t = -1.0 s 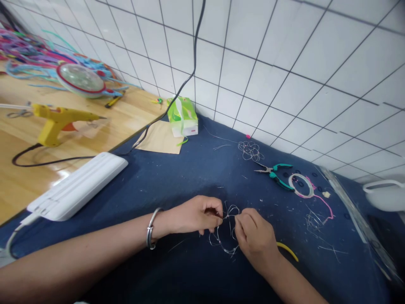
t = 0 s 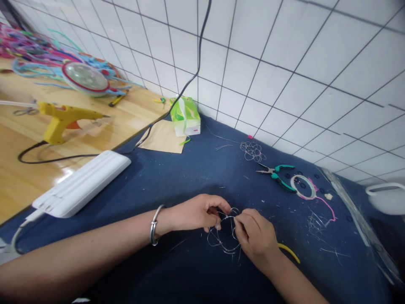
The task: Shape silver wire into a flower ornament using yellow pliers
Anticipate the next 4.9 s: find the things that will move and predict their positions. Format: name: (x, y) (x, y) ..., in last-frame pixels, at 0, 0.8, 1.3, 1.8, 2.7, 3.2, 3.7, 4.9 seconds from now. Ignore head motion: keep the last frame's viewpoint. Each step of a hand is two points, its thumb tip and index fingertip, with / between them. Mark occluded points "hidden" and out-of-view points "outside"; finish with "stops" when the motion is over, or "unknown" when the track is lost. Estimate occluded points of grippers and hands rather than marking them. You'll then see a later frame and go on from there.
silver wire flower with loose ends: (225, 232) (225, 237) stops
left hand: (217, 222)/(232, 215) (224, 218)/(230, 220) (224, 221)/(223, 217) (223, 224)/(224, 216) (223, 223)/(226, 218) (224, 223)/(225, 218) (223, 222)/(229, 213) (224, 219)/(226, 213)
right hand: (240, 222)/(235, 223) (238, 225)/(233, 225) (237, 229)/(231, 226) (237, 231)/(231, 227) (236, 232)/(229, 230) (237, 231)/(231, 227) (239, 227)/(232, 226) (238, 223)/(237, 222)

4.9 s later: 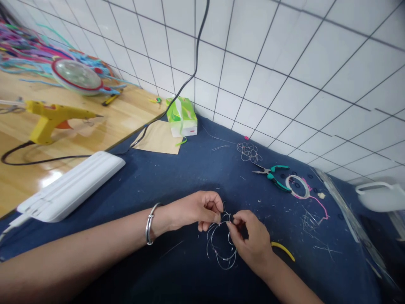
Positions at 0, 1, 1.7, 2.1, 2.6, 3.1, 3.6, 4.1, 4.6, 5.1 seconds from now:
right hand: (234, 223)/(234, 222) (234, 227)/(231, 223) (235, 225)/(232, 221) (234, 226)/(229, 222) (235, 224)/(232, 216) (234, 223)/(232, 212) stops

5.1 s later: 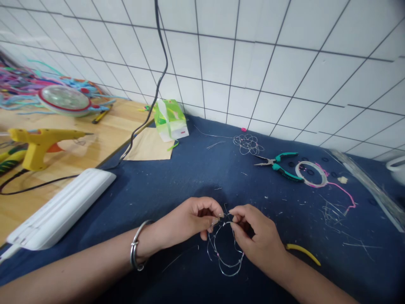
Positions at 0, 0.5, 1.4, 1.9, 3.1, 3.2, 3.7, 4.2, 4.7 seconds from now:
silver wire flower with loose ends: (227, 245) (226, 245) (224, 246) (224, 244) (228, 245) (228, 245) (225, 235) (225, 232) (224, 228)
left hand: (220, 221)/(224, 219) (219, 217)/(222, 217) (218, 215)/(220, 217) (218, 214)/(218, 216) (218, 222)/(218, 226) (218, 222)/(218, 225) (212, 228)/(220, 229) (212, 235)/(219, 233) (210, 243)/(219, 243)
right hand: (239, 225)/(231, 215) (239, 224)/(228, 214) (237, 225)/(224, 214) (237, 225)/(226, 213) (238, 224)/(235, 225) (238, 224)/(236, 225) (243, 235)/(234, 234) (244, 245)/(230, 243) (245, 253)/(232, 251)

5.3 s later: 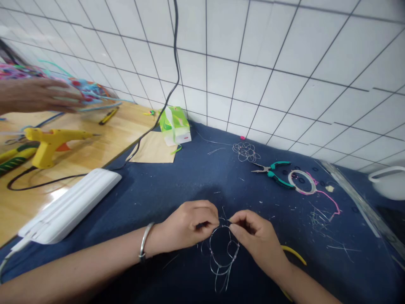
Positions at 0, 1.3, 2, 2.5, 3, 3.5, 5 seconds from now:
silver wire flower with loose ends: (221, 250) (218, 249) (216, 249) (216, 248) (214, 252) (217, 256) (225, 238)
left hand: (214, 222)/(218, 229) (214, 222)/(215, 225) (216, 223)/(219, 221) (216, 222)/(220, 221) (215, 221)/(219, 220) (216, 226)/(220, 230) (218, 225)/(226, 217)
right hand: (233, 227)/(231, 227) (231, 223)/(227, 231) (230, 224)/(225, 230) (230, 225)/(226, 232) (227, 227)/(224, 233) (233, 225)/(230, 229) (240, 216)/(234, 211)

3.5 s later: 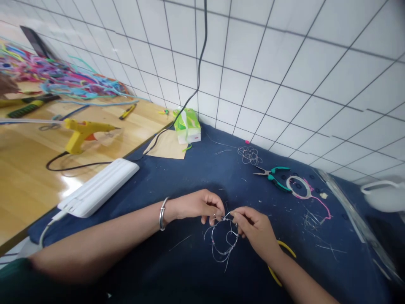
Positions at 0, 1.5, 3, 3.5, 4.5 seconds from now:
silver wire flower with loose ends: (222, 238) (229, 225) (225, 222) (225, 223) (225, 226)
left hand: (222, 215)/(225, 218) (224, 214)/(231, 209) stops
right hand: (237, 215)/(233, 219) (242, 210)/(237, 205) (233, 218)/(228, 220) (234, 218)/(230, 223) (234, 221)/(231, 227)

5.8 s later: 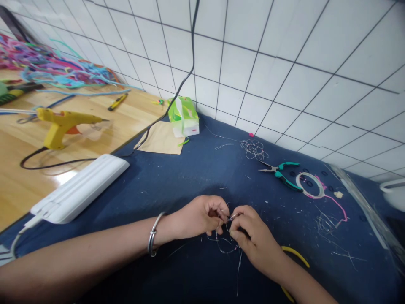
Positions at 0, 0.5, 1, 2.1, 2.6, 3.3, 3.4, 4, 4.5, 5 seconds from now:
yellow-handled pliers: (292, 251) (292, 251) (292, 251) (292, 251) (292, 251) (292, 251) (292, 251) (292, 251) (292, 251) (283, 273)
left hand: (223, 225)/(229, 219) (227, 224)/(228, 219) (226, 222)/(227, 218) (217, 223)/(225, 218) (219, 222)/(226, 216) (222, 221)/(226, 215) (223, 221)/(226, 215) (224, 221)/(227, 216) (218, 218)/(223, 212) (215, 217)/(221, 212)
right hand: (236, 230)/(234, 236) (233, 229)/(228, 229) (234, 233)/(227, 229) (233, 230)/(238, 245) (232, 233)/(236, 245) (234, 235)/(232, 243) (234, 236)/(232, 242) (234, 236)/(231, 243) (243, 232)/(237, 218) (282, 277)/(284, 255)

